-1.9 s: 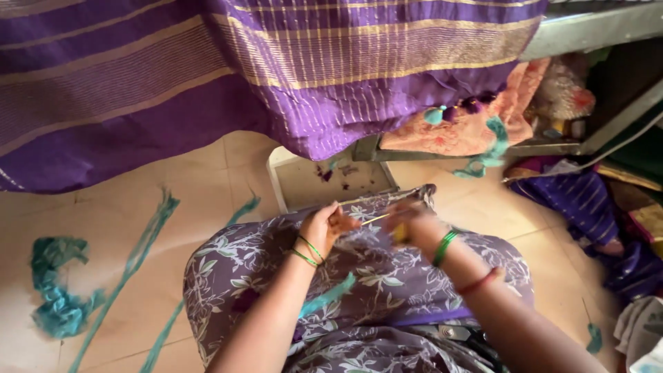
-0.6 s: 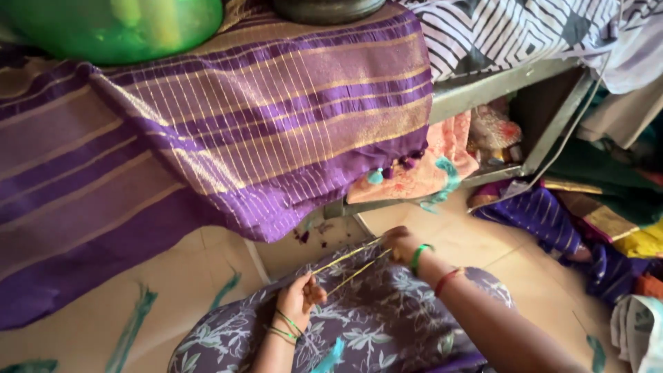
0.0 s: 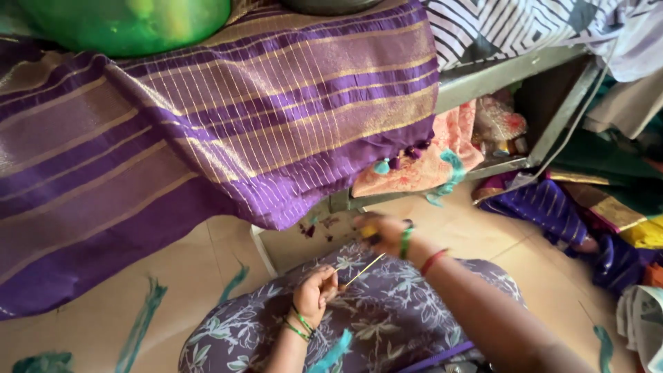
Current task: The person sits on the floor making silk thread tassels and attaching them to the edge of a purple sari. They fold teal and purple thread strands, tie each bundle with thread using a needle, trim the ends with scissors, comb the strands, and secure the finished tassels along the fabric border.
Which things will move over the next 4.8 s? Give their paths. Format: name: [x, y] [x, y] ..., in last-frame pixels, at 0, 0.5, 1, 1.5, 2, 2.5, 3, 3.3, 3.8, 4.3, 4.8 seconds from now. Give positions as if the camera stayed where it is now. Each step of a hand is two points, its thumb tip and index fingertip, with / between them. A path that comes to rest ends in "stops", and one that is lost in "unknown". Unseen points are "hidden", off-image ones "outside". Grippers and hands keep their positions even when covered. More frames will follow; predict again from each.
gold thread strands: [360, 273] [357, 254] [361, 244] [358, 253] [355, 244] [332, 282] [346, 266] [356, 267] [358, 264] [358, 262] [360, 258]
small spool of gold thread: [370, 232] [426, 232] [321, 270] [404, 214] [417, 226] [334, 294] [388, 234] [416, 227] [414, 230] [418, 233] [420, 230]
left hand: [325, 269]/[329, 281] [306, 270]/[311, 281] [305, 257]/[323, 259] [307, 266]/[312, 277] [306, 262]/[309, 273] [330, 264]/[342, 266] [315, 271]/[318, 284] [306, 287]/[309, 297] [311, 284]/[314, 296] [312, 283]/[315, 294] [314, 281]/[319, 292]
right hand: [363, 230]/[358, 224] [422, 215]/[422, 219] [312, 287]/[311, 274] [395, 198]/[394, 203] [411, 213]/[412, 214] [318, 291]/[315, 285] [380, 222]/[383, 231] [412, 214]/[414, 214] [408, 217]/[413, 213] [408, 222]/[413, 218] [414, 215]/[416, 217]

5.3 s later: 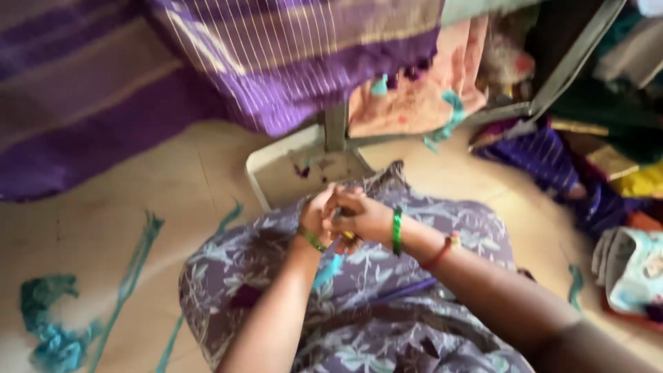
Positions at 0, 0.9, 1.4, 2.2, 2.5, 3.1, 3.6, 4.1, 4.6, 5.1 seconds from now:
gold thread strands: [347, 195] [357, 187] [351, 188] [359, 194] [354, 182] [355, 183] [353, 181] [356, 189] [359, 197] [358, 194]
small spool of gold thread: [348, 234] [419, 164] [412, 172] [364, 175] [421, 143] [432, 154] [431, 166] [361, 174] [418, 162] [416, 189]
left hand: [328, 188]/[339, 193] [312, 175]/[317, 185] [311, 182]/[316, 191] [355, 183]/[365, 190] [298, 182]/[303, 192] [292, 188]/[297, 195] [304, 185]/[308, 192] [345, 192]/[349, 182] [308, 195]/[314, 205] [312, 193]/[319, 202]
right hand: [333, 224]/[328, 213] [419, 152]/[419, 152] [412, 156]/[412, 159] [353, 165]/[346, 165] [415, 128]/[415, 132] [428, 145]/[433, 143] [419, 158]/[423, 156] [348, 168]/[344, 166] [419, 148]/[417, 151] [410, 179]/[410, 181]

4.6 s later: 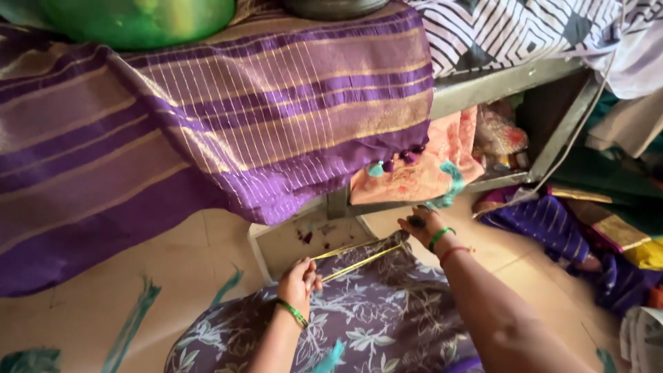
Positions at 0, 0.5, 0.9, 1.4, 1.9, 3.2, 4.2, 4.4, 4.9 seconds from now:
gold thread strands: [357, 257] [357, 254] [370, 256] [391, 260] [362, 257] hidden [399, 273] [398, 270] [398, 258]
small spool of gold thread: [415, 221] [416, 248] [411, 263] [402, 295] [509, 254] [496, 271] stops
black-handled scissors: [471, 367] [471, 367] [471, 367] [471, 367] [471, 367] [471, 367] [454, 352] [479, 371] [477, 365]
left hand: [306, 257]/[312, 268] [311, 255]/[317, 264] [361, 268]/[368, 273] [383, 302]/[382, 301] [329, 266]/[329, 275] [373, 259]/[382, 245] [393, 277]/[388, 276] [393, 275]/[389, 274] [396, 263]/[394, 267]
right hand: [416, 207]/[414, 209] [409, 237]/[409, 239] [359, 317]/[356, 305] [384, 276]/[386, 271] [492, 257]/[499, 253] [377, 241]/[371, 248] [474, 371]/[467, 342] outside/[500, 370] outside

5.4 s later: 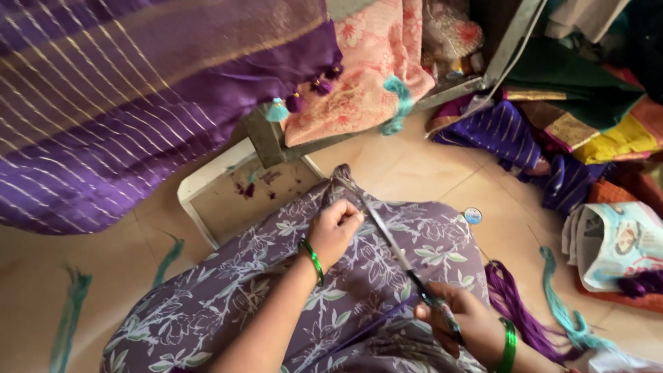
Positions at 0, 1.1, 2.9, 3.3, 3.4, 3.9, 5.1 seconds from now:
gold thread strands: [342, 193] [336, 150] [283, 230] [121, 269] outside outside [26, 67]
black-handled scissors: [414, 278] [385, 187] hidden hidden hidden hidden [392, 298]
left hand: [358, 215]/[356, 218] [323, 136]/[322, 143] [247, 218]/[254, 223] [6, 136]/[25, 131] outside outside outside
right hand: [417, 304]/[420, 304] [375, 200]/[405, 216] unknown

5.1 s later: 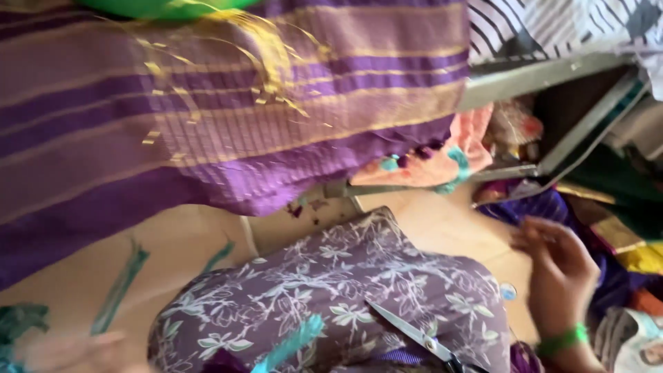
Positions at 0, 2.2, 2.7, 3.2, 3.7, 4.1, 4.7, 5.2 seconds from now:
needle with teal thread bundle: [457, 168] [457, 168] [455, 165] [511, 197] [410, 259] [413, 265] [418, 253] [413, 263]
right hand: [533, 229]/[529, 221] [553, 244]/[548, 246] [443, 188]/[450, 183] [520, 209]/[523, 201] [436, 256]/[425, 242] [442, 261]/[428, 248] [448, 261]/[444, 245] [439, 267]/[439, 245]

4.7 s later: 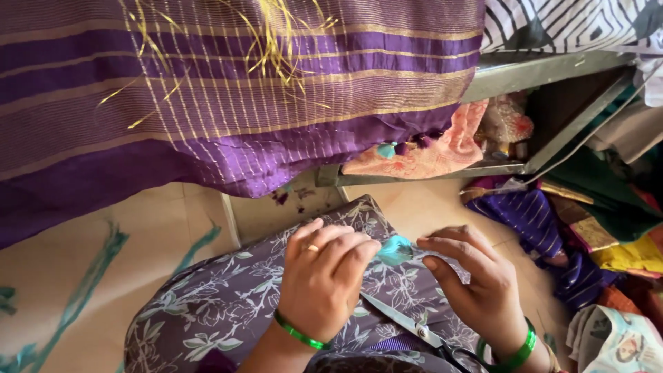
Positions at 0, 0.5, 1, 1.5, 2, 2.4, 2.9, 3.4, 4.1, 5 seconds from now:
needle with teal thread bundle: [395, 251] [390, 261] [399, 274] [351, 257] [370, 263] [308, 291] [309, 286] [294, 260] [274, 295] outside
left hand: [367, 256]/[375, 243] [380, 279]/[384, 252] [381, 272]/[380, 250] [338, 235]/[351, 232] [347, 235]/[356, 225] [275, 274]/[283, 260] [280, 273]/[287, 258] [273, 278]/[279, 265] [242, 302]/[249, 290] [199, 357]/[208, 336]
right hand: [424, 260]/[421, 244] [415, 267]/[416, 245] [443, 257]/[461, 241] [433, 327]/[426, 320] [396, 256]/[392, 253] [379, 211]/[379, 213] [373, 209]/[380, 219] [390, 198]/[388, 192] [391, 199]/[391, 197] [320, 284]/[328, 282]

